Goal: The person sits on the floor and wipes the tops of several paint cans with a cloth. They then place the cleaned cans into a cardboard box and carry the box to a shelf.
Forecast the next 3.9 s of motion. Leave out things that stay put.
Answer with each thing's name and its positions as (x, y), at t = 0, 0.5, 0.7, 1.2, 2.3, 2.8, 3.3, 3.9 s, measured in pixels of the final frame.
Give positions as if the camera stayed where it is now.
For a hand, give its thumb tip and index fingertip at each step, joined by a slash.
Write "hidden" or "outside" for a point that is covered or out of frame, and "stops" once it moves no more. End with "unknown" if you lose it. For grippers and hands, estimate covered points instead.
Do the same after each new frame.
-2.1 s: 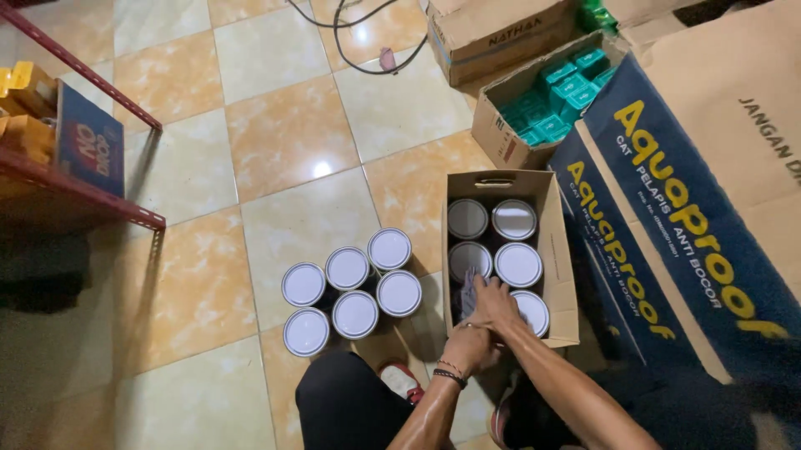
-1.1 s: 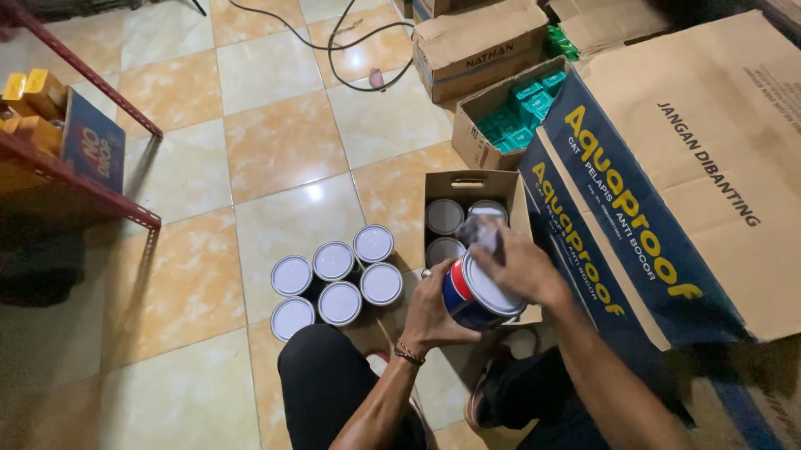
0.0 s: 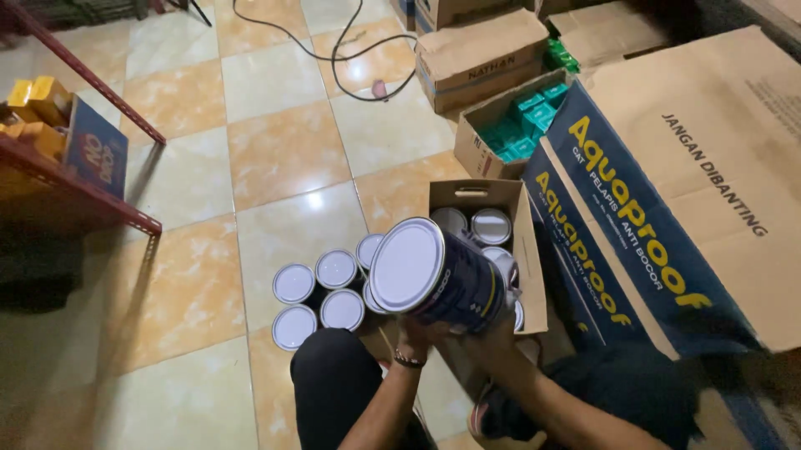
grey cloth: (508, 290) (454, 285) (391, 339) (322, 350) (464, 265) (464, 251) (456, 255) (449, 262)
blue paint can with white lid: (434, 275) (348, 272) (341, 274) (293, 374) hidden (278, 362) stops
left hand: (474, 345)/(441, 261) (407, 329)/(333, 262) (357, 341)/(284, 263) (284, 378)/(274, 366) (332, 264)/(329, 261) (454, 305)/(449, 294) (447, 297)/(439, 276) (440, 293)/(435, 282)
right hand: (469, 283)/(474, 255) (473, 258)/(462, 247) (414, 268)/(371, 262) (294, 363)/(310, 360) (432, 263)/(456, 269) (456, 264)/(459, 249) (446, 273)/(453, 243) (451, 279)/(453, 258)

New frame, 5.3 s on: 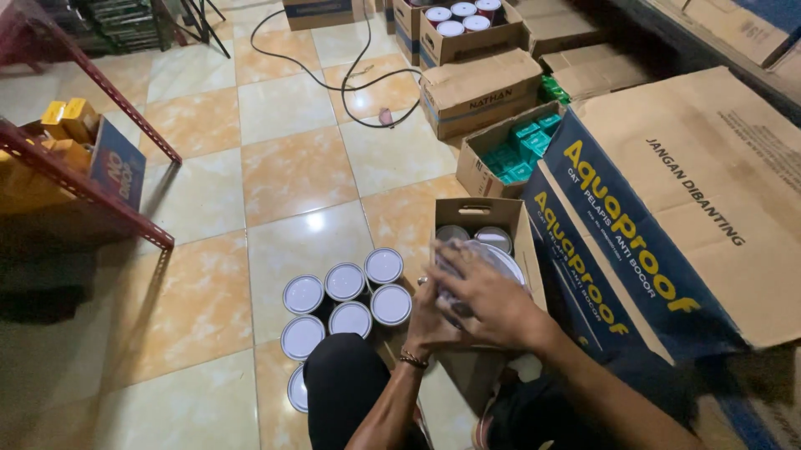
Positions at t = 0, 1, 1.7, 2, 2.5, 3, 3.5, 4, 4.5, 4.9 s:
grey cloth: (451, 278) (487, 295) (452, 345) (469, 351) (457, 301) (463, 344) (487, 283) (349, 265) (310, 286) (311, 292)
blue paint can with white lid: (482, 278) (418, 288) (414, 279) (402, 273) (430, 274) (429, 287) (434, 292) (312, 292) (284, 306) (280, 311)
left hand: (482, 326)/(454, 262) (442, 338)/(418, 278) (435, 322)/(399, 290) (415, 307)/(393, 281) (445, 321)/(420, 282) (426, 312)/(408, 280) (455, 342)/(402, 272) (294, 288)/(284, 285) (269, 300)/(259, 302) (275, 309)/(264, 316)
right hand: (442, 296)/(424, 263) (496, 322)/(505, 296) (483, 297)/(446, 295) (459, 314)/(463, 315) (441, 317)/(451, 269) (485, 300)/(455, 292) (517, 273)/(478, 267) (330, 259)/(334, 269) (282, 293)/(310, 300) (286, 299)/(316, 302)

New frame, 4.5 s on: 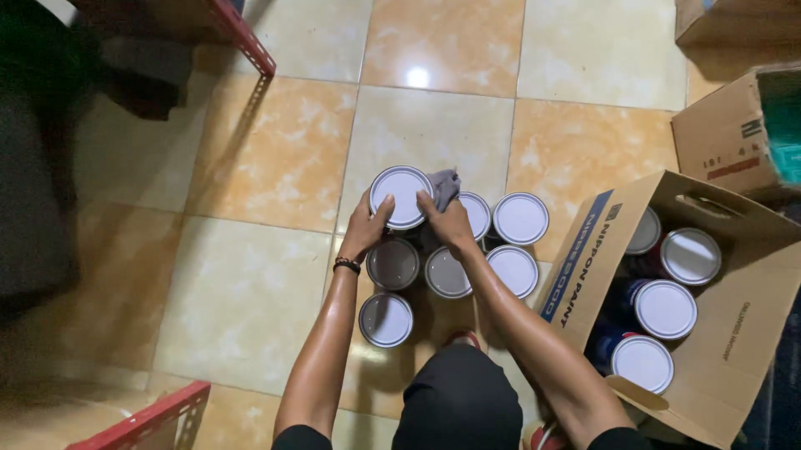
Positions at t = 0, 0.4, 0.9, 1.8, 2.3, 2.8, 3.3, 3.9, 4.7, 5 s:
grey cloth: (442, 194) (441, 202) (482, 214) (583, 340) (604, 344) (629, 360) outside (725, 358) (766, 383) (631, 446)
blue paint can with white lid: (402, 199) (395, 201) (391, 207) (421, 212) stops
blue paint can with white lid: (640, 364) (640, 364) (640, 364) (586, 355) (578, 363) (612, 348) outside (739, 446) (699, 406) (623, 332)
left hand: (394, 191)/(379, 182) (393, 199)/(375, 195) (387, 203)/(366, 198) (592, 335)/(575, 346) (572, 330)/(545, 342) (626, 335)/(585, 322) outside outside/(706, 354) (639, 433)/(619, 318) (611, 327)/(550, 267)
right hand: (411, 190)/(432, 205) (413, 201)/(438, 213) (459, 209)/(477, 218) (586, 339)/(610, 342) (592, 351)/(613, 361) (621, 342)/(633, 355) outside (746, 360)/(709, 338) (764, 414)/(742, 373) (690, 424)/(667, 416)

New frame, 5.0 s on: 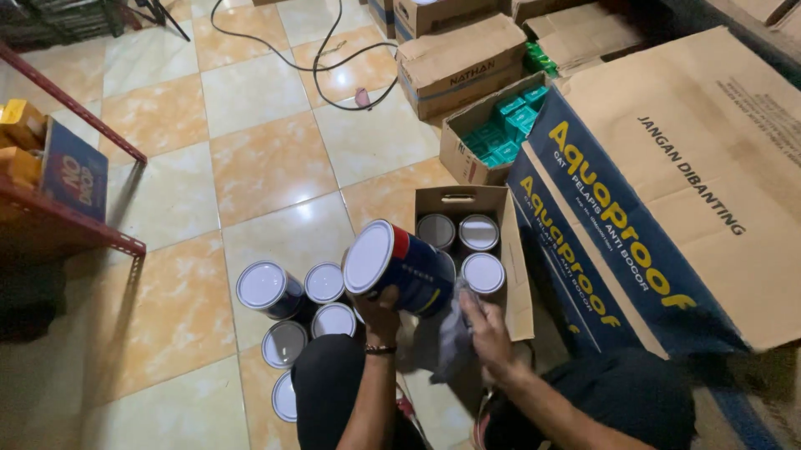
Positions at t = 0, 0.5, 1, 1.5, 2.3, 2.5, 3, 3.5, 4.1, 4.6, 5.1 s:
grey cloth: (447, 340) (409, 288) (354, 255) (359, 266) (473, 262) (473, 248) (483, 259) (423, 291) (436, 282) (467, 295) (496, 306)
blue paint can with white lid: (398, 269) (380, 242) (325, 265) (313, 264) (320, 262) stops
blue paint can with white lid: (482, 273) (482, 273) (482, 273) (482, 273) (473, 269) (465, 263) (470, 278) (466, 274) (448, 293) (477, 326) (435, 302)
left hand: (405, 273)/(354, 258) (389, 277)/(344, 223) (319, 268)/(299, 265) (320, 276)/(316, 309) (454, 304)/(449, 295) (454, 310)/(441, 272) (483, 312)/(460, 235) (475, 324)/(452, 258) (470, 315)/(438, 251) (480, 347)/(461, 267) (437, 318)/(389, 263)
right hand: (461, 300)/(461, 307) (419, 227)/(394, 235) (331, 253)/(345, 256) (347, 250)/(356, 251) (460, 292)/(481, 249) (452, 280)/(478, 238) (470, 283)/(474, 224) (447, 315)/(407, 282) (429, 295)/(425, 253) (457, 300)/(444, 281) (478, 342)/(474, 305)

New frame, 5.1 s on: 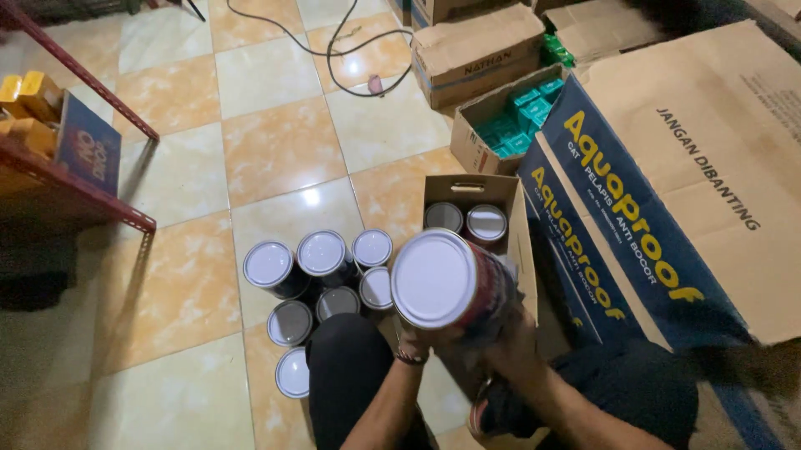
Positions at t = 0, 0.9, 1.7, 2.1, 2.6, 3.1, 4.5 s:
grey cloth: (507, 294) (386, 353) (392, 310) (483, 226) (502, 235) (489, 250) (495, 359)
blue paint can with white lid: (451, 285) (358, 301) (339, 303) (339, 274) stops
blue paint can with white lid: (486, 222) (486, 222) (486, 222) (486, 222) (480, 227) (482, 252) (426, 301)
left hand: (453, 301)/(408, 244) (344, 296)/(330, 290) (325, 296)/(296, 298) (477, 276)/(475, 266) (472, 275)/(473, 261) (498, 280)/(469, 220) (456, 347)/(417, 275)
right hand: (487, 328)/(485, 293) (363, 302)/(377, 288) (381, 292)/(388, 288) (472, 222)/(489, 212) (469, 245)/(493, 213) (472, 281)/(491, 226) (505, 361)/(480, 339)

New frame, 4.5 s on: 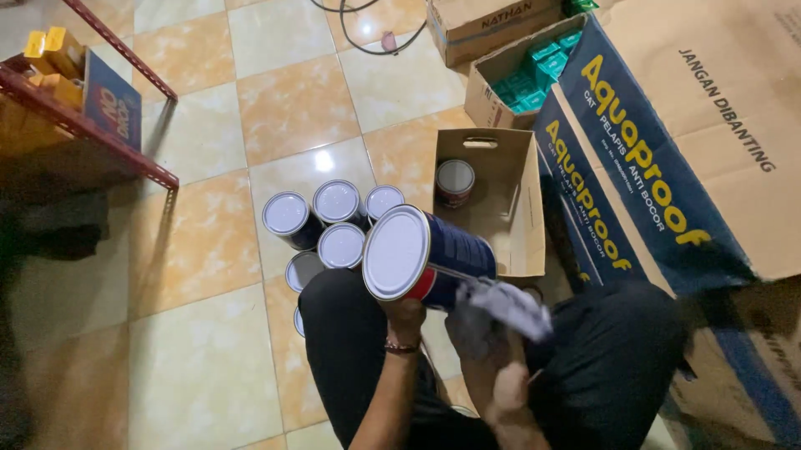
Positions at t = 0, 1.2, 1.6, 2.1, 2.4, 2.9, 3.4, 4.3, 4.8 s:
grey cloth: (498, 315) (450, 325) stops
blue paint can with white lid: (343, 247) (343, 247) (343, 247) (343, 247) (343, 247) (331, 250) (481, 210) (448, 209) (448, 209)
blue paint can with white lid: (425, 259) (491, 215) (510, 181) (499, 182) (486, 169) stops
left hand: (456, 302)/(417, 234) (499, 232)/(464, 191) (505, 187)/(491, 193) (494, 194)/(488, 204) (460, 178)/(463, 179) (321, 243)/(313, 246) (465, 213)/(449, 199) (450, 210)/(451, 217) (328, 211)/(310, 220)
right hand: (507, 316)/(482, 296) (501, 221)/(502, 220) (509, 181)/(517, 189) (506, 199)/(508, 211) (496, 173)/(495, 182) (337, 248)/(352, 236) (494, 213)/(496, 197) (469, 199)/(480, 197) (338, 193)/(355, 179)

